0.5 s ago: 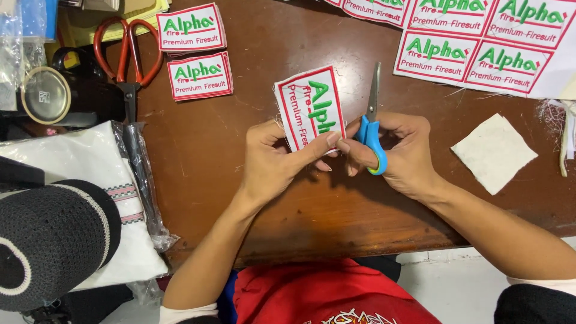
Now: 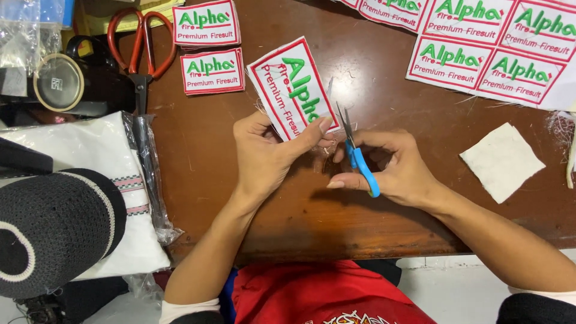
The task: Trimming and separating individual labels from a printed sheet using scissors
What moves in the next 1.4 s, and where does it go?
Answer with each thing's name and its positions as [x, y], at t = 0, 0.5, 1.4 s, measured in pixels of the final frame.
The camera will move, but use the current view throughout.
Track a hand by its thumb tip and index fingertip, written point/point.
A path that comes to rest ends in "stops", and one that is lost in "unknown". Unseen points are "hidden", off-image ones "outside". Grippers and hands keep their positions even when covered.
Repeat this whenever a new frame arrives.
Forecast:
left hand: [330, 124]/[321, 120] [326, 128]/[316, 120] [321, 124]/[310, 115]

